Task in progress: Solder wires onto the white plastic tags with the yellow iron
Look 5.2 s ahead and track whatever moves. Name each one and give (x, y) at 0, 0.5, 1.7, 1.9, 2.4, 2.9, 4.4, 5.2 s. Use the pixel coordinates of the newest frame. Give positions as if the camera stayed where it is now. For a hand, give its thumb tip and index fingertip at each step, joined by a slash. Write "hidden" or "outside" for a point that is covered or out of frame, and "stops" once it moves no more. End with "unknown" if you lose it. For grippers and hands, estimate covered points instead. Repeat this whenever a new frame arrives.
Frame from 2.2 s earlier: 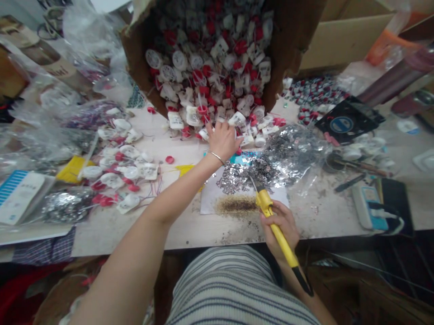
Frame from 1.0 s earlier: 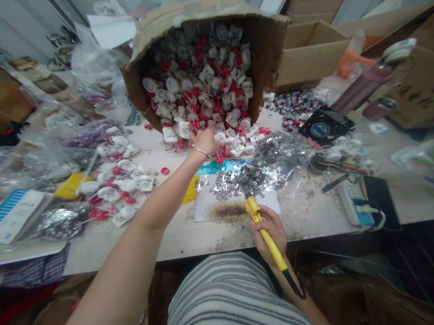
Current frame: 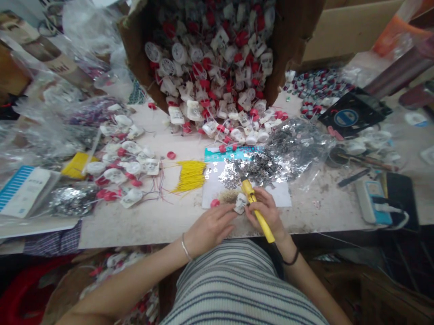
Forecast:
yellow soldering iron: (257, 210) (256, 215) (262, 209) (263, 208) (282, 238) (280, 249) (268, 224) (268, 229)
white plastic tag with red cap: (241, 203) (238, 203) (242, 198) (242, 197) (239, 199) (240, 199) (236, 210) (233, 209)
left hand: (231, 222)/(238, 213) (218, 231)/(224, 231) (236, 210)/(238, 213) (237, 211)/(239, 214) (232, 205)/(233, 208) (234, 205)/(233, 209) (226, 199)/(228, 200) (224, 196)/(224, 199)
right hand: (249, 209)/(250, 210) (243, 212)/(246, 212) (243, 208)/(254, 208) (244, 205)/(255, 206) (274, 236)/(277, 222) (276, 251)/(269, 234) (258, 220)/(260, 211) (262, 231)/(261, 214)

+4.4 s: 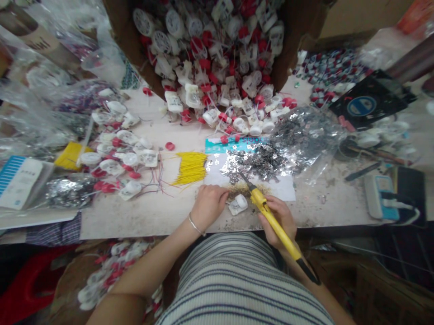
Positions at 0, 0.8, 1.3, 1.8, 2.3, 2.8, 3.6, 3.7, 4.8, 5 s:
yellow soldering iron: (272, 219) (272, 225) (268, 230) (250, 215) (271, 207) (249, 177) (289, 238) (292, 242) (288, 244) (296, 243)
left hand: (228, 193)/(230, 193) (226, 189)/(226, 193) (227, 190)/(227, 194) (228, 190)/(226, 195) (236, 183)/(236, 181) (198, 171)/(198, 169) (240, 190)/(239, 195) stops
right hand: (261, 214)/(264, 205) (266, 226)/(265, 210) (263, 229)/(258, 213) (244, 213)/(242, 215) (259, 198)/(262, 203) (246, 176)/(239, 173) (282, 236)/(287, 222) (286, 241)/(288, 229) (284, 240)/(283, 229) (286, 240)/(297, 229)

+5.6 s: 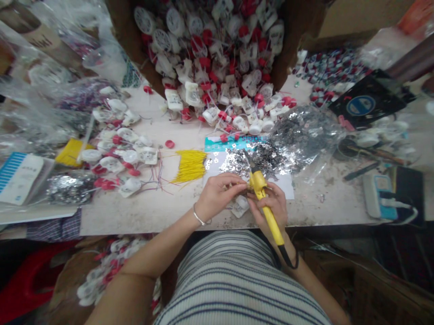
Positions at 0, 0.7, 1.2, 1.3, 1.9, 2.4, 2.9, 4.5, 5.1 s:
yellow soldering iron: (266, 209) (269, 202) (252, 209) (254, 206) (257, 210) (290, 248) (284, 254) (260, 202) (266, 192)
white plastic tag with red cap: (240, 207) (245, 200) (239, 196) (239, 194) (241, 196) (239, 196) (239, 196) hidden hidden
left hand: (245, 186)/(247, 187) (225, 208)/(228, 204) (232, 203)/(236, 201) (233, 203)/(236, 203) (233, 209)/(236, 208) (233, 204)/(234, 207) (233, 203)/(234, 209) (145, 217)/(141, 202) (228, 119)/(230, 122)
right hand: (251, 202)/(256, 207) (252, 199)/(260, 201) (237, 207)/(244, 208) (242, 202)/(245, 206) (245, 204)/(249, 206) (283, 247)/(280, 233) (283, 252)/(272, 240) (246, 196)/(250, 201) (254, 183)/(257, 190)

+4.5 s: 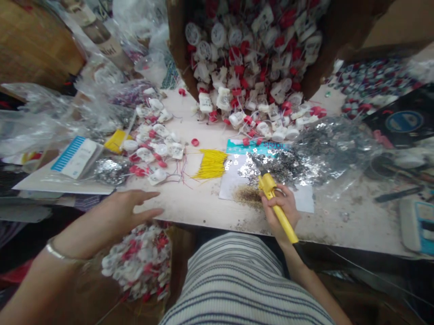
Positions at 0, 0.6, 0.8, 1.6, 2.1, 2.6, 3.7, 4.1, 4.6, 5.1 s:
yellow soldering iron: (277, 209) (287, 199) (294, 199) (317, 225) (283, 214) (269, 213) (287, 227) (283, 234) (284, 247) (289, 235)
white plastic tag with red cap: hidden hidden hidden (254, 157) (255, 213) (252, 205) (250, 202) (242, 198) stops
left hand: (170, 204)/(167, 190) (254, 123)/(255, 126) (262, 131)/(268, 132) (245, 153)/(261, 159) (253, 206)/(258, 195) (227, 204)/(247, 233) (226, 203)/(225, 205) (234, 208)/(237, 209) (235, 202)/(237, 206) (236, 201)/(237, 204)
right hand: (263, 200)/(268, 206) (275, 188)/(277, 196) (281, 187)/(282, 195) (297, 209)/(303, 218) (264, 209)/(273, 211) (260, 208)/(258, 208) (275, 218)/(274, 221) (277, 232)/(279, 220) (282, 248)/(273, 234) (279, 233)/(282, 219)

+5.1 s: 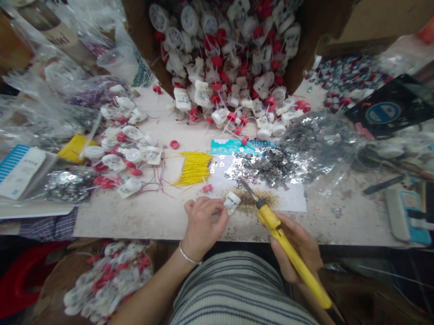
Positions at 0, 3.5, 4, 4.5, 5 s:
yellow soldering iron: (285, 244) (283, 225) (278, 232) (281, 229) (303, 245)
white plastic tag with red cap: (231, 202) (255, 210) (250, 213) (247, 222) (247, 219)
left hand: (224, 209)/(225, 211) (233, 223)/(237, 210) (243, 204)/(246, 205) (245, 197)/(247, 199) (242, 197)/(241, 200)
right hand: (273, 241)/(276, 226) (271, 212)/(273, 221) (265, 222)/(268, 230) (269, 220)/(273, 223) (295, 246)/(292, 230)

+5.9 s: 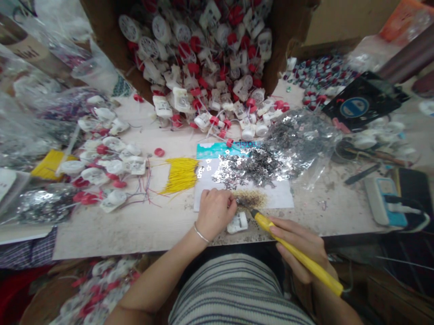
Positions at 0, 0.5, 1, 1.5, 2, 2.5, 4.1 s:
yellow soldering iron: (286, 244) (257, 233) (266, 196) (264, 212) (273, 224) (284, 249) (282, 235)
left hand: (232, 200)/(232, 205) (233, 200)/(231, 205) (205, 190)/(204, 189) (188, 179)/(189, 183) (235, 199)/(234, 204) (237, 194)/(236, 201) (235, 195)/(236, 198)
right hand: (284, 245)/(273, 231) (247, 229)/(248, 233) (263, 198)/(256, 190) (255, 208)/(249, 203) (263, 218)/(268, 208) (280, 247)/(275, 232) (277, 238)/(286, 227)

